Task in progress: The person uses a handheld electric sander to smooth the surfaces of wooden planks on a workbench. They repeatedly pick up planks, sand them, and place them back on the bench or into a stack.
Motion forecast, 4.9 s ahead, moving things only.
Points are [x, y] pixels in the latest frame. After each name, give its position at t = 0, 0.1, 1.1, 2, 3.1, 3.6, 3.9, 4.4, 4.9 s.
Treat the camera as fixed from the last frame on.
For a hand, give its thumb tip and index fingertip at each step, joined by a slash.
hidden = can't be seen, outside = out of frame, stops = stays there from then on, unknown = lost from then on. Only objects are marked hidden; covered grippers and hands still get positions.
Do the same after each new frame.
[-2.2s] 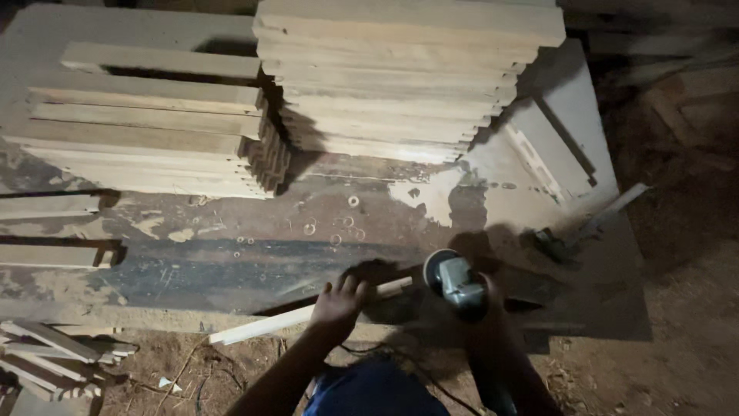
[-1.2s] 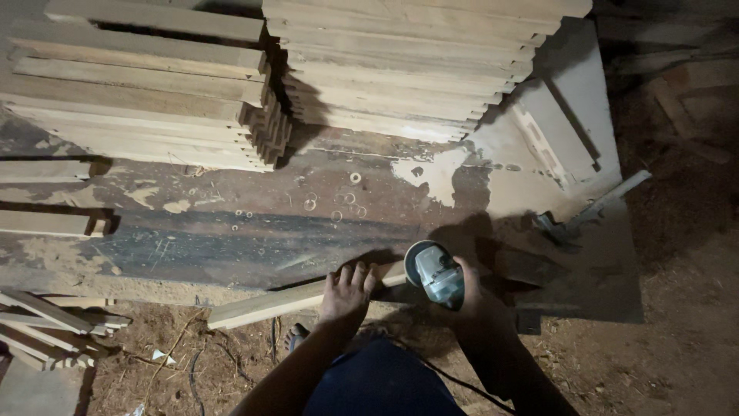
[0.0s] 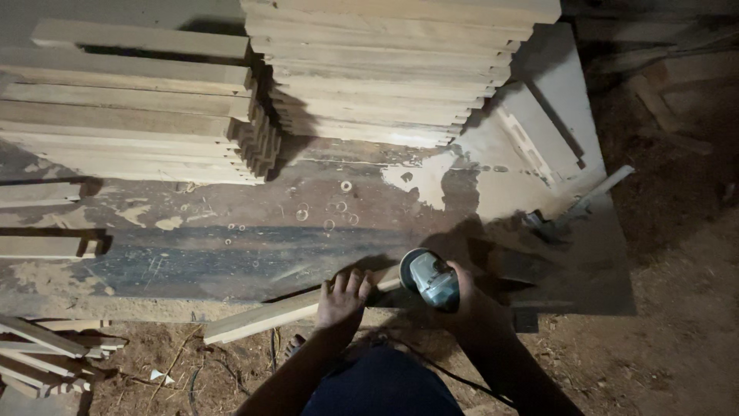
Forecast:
handheld electric disc sander: [438, 287] [442, 287] [460, 295] [420, 283] [421, 283] [439, 281] [423, 278] [421, 280] [427, 276]
pale wooden plank with notched ends: [306, 305] [308, 304] [295, 276] [292, 282] stops
left hand: [358, 302]/[367, 269] [357, 302]/[366, 269] [350, 284]/[346, 248] [344, 286]/[344, 257] [345, 284]/[346, 258] [343, 282]/[345, 255] [344, 284]/[345, 259] stops
right hand: [428, 315]/[446, 269] [432, 313]/[447, 267] [443, 313]/[457, 281] [405, 306]/[428, 258] [411, 309]/[434, 264] [425, 303]/[447, 262] [411, 299]/[437, 263] [400, 302]/[437, 260] [414, 301]/[440, 266]

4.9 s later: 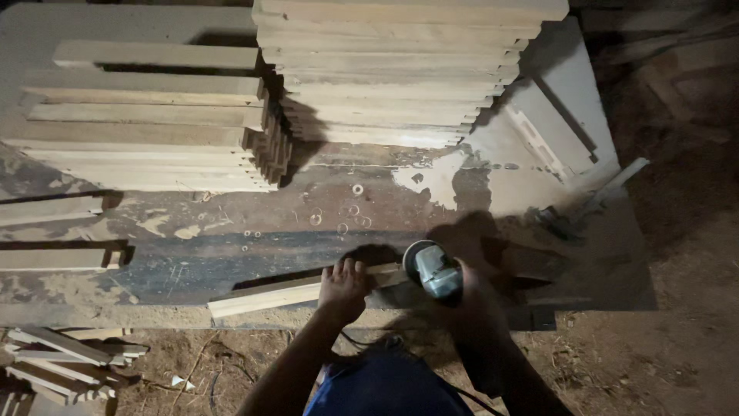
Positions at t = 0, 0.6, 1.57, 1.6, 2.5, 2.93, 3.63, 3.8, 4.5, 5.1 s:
handheld electric disc sander: [440, 277] [452, 279] [429, 277] [430, 278] [431, 280] [448, 277] [483, 282] [502, 287] [475, 296] [451, 285]
pale wooden plank with notched ends: [309, 290] [313, 291] [309, 301] [309, 301] [308, 308] [307, 308] [323, 306] [308, 249] [293, 287] [304, 292]
left hand: [363, 290]/[358, 261] [369, 289]/[362, 265] [364, 290]/[364, 265] [365, 290]/[364, 265] [362, 297]/[366, 267] [362, 296]/[365, 269] [358, 293]/[359, 263] [303, 246]/[293, 217] [330, 302]/[318, 277] [330, 289]/[340, 257]
right hand: [428, 303]/[453, 267] [442, 302]/[462, 263] [416, 301]/[440, 257] [416, 301]/[441, 257] [420, 300]/[445, 255] [426, 297]/[447, 259] [445, 302]/[469, 260] [458, 309]/[483, 266] [464, 324]/[488, 280] [447, 314]/[466, 282]

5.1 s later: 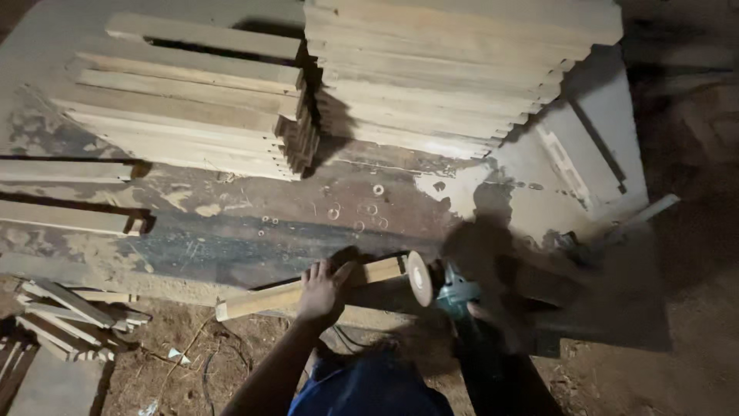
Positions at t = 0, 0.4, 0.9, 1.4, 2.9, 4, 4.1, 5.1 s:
handheld electric disc sander: [460, 300] [447, 298] [445, 299] [443, 297] [434, 289] stops
left hand: [338, 290]/[351, 260] [339, 289]/[351, 264] [340, 293]/[352, 260] [343, 290]/[353, 264] [372, 300]/[364, 269] [367, 299]/[366, 270] stops
right hand: [453, 329]/[475, 299] [441, 321]/[461, 299] [441, 316]/[460, 299] [438, 311]/[455, 299] [422, 312]/[445, 267] [417, 310]/[444, 267] [418, 308]/[445, 267] [425, 310]/[447, 264]

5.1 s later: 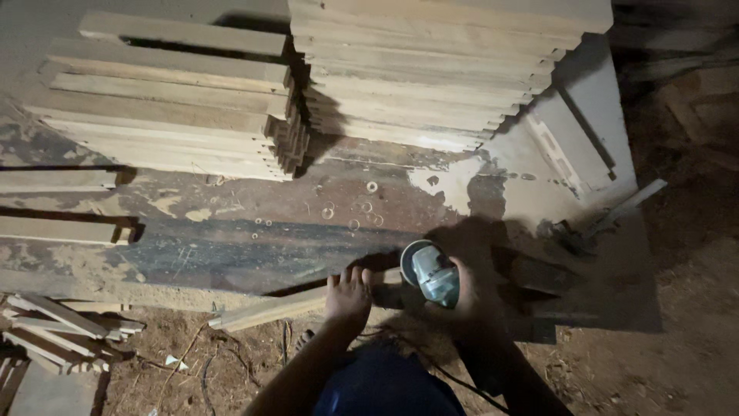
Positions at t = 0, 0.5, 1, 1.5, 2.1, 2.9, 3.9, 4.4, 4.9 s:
handheld electric disc sander: [438, 281] [440, 276] [432, 279] [457, 287] [436, 280] [434, 282] [437, 280] [451, 273] [439, 282]
left hand: [364, 293]/[363, 266] [364, 300]/[361, 265] [365, 297]/[364, 268] [366, 297]/[369, 276] [368, 305]/[373, 274] [366, 308]/[374, 274] [368, 305]/[373, 275] [369, 305]/[374, 272] [367, 314]/[375, 277]
right hand: [426, 306]/[447, 258] [432, 302]/[454, 260] [426, 302]/[439, 267] [447, 315]/[475, 267] [431, 310]/[453, 260] [429, 312]/[450, 257] [432, 307]/[454, 257] [444, 300]/[466, 248] [429, 307]/[451, 255]

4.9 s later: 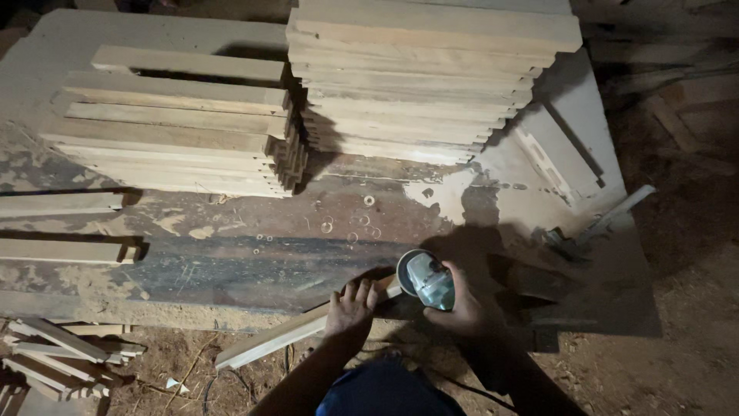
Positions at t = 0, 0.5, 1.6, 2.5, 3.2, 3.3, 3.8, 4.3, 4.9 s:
handheld electric disc sander: [433, 285] [473, 287] [429, 278] [427, 276] [444, 273] [443, 273] [430, 276] [442, 276] [429, 278]
pale wooden plank with notched ends: [312, 321] [310, 306] [308, 297] stops
left hand: [365, 321]/[372, 284] [365, 298]/[368, 264] [370, 293]/[359, 267] [369, 295]/[360, 266] [364, 293]/[359, 267] [363, 292]/[360, 269] [363, 295]/[360, 267] [367, 295]/[359, 263] [368, 296]/[362, 270]
right hand: [424, 311]/[444, 260] [459, 308]/[482, 269] [422, 306]/[444, 258] [417, 302]/[438, 251] [434, 299]/[457, 258] [431, 298]/[455, 250] [425, 302]/[447, 255] [433, 299]/[455, 252] [425, 304]/[441, 261]

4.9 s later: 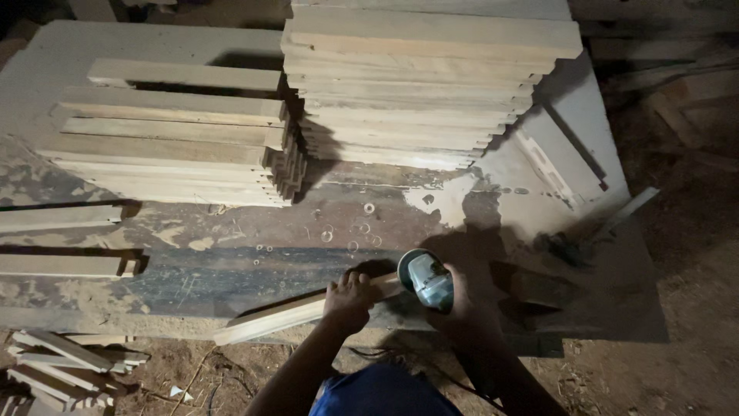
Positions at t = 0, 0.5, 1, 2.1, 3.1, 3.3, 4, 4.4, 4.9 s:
handheld electric disc sander: [432, 285] [454, 289] [438, 293] [439, 294] [557, 314] [502, 303] [479, 307] [468, 310] [444, 277]
pale wooden plank with notched ends: [312, 309] [312, 322] [309, 324] [308, 326] [377, 320] [240, 299] [3, 272] stops
tan wooden plank with notched ends: [155, 148] [155, 148] [155, 148] [155, 148] [155, 148] [155, 148] [208, 187] [329, 300] [345, 296]
left hand: [370, 304]/[364, 278] [371, 308]/[367, 280] [369, 316]/[372, 289] [368, 315]/[371, 289] [378, 294]/[374, 272] [313, 274]/[305, 254] [251, 201]/[251, 172] [382, 296]/[386, 268] [317, 328]/[302, 300]
right hand: [428, 313]/[443, 269] [447, 316]/[472, 274] [431, 319]/[452, 267] [435, 322]/[453, 270] [393, 300]/[406, 248] [374, 292]/[386, 239] [393, 276]/[414, 229] [409, 296]/[433, 251] [433, 301]/[459, 257]

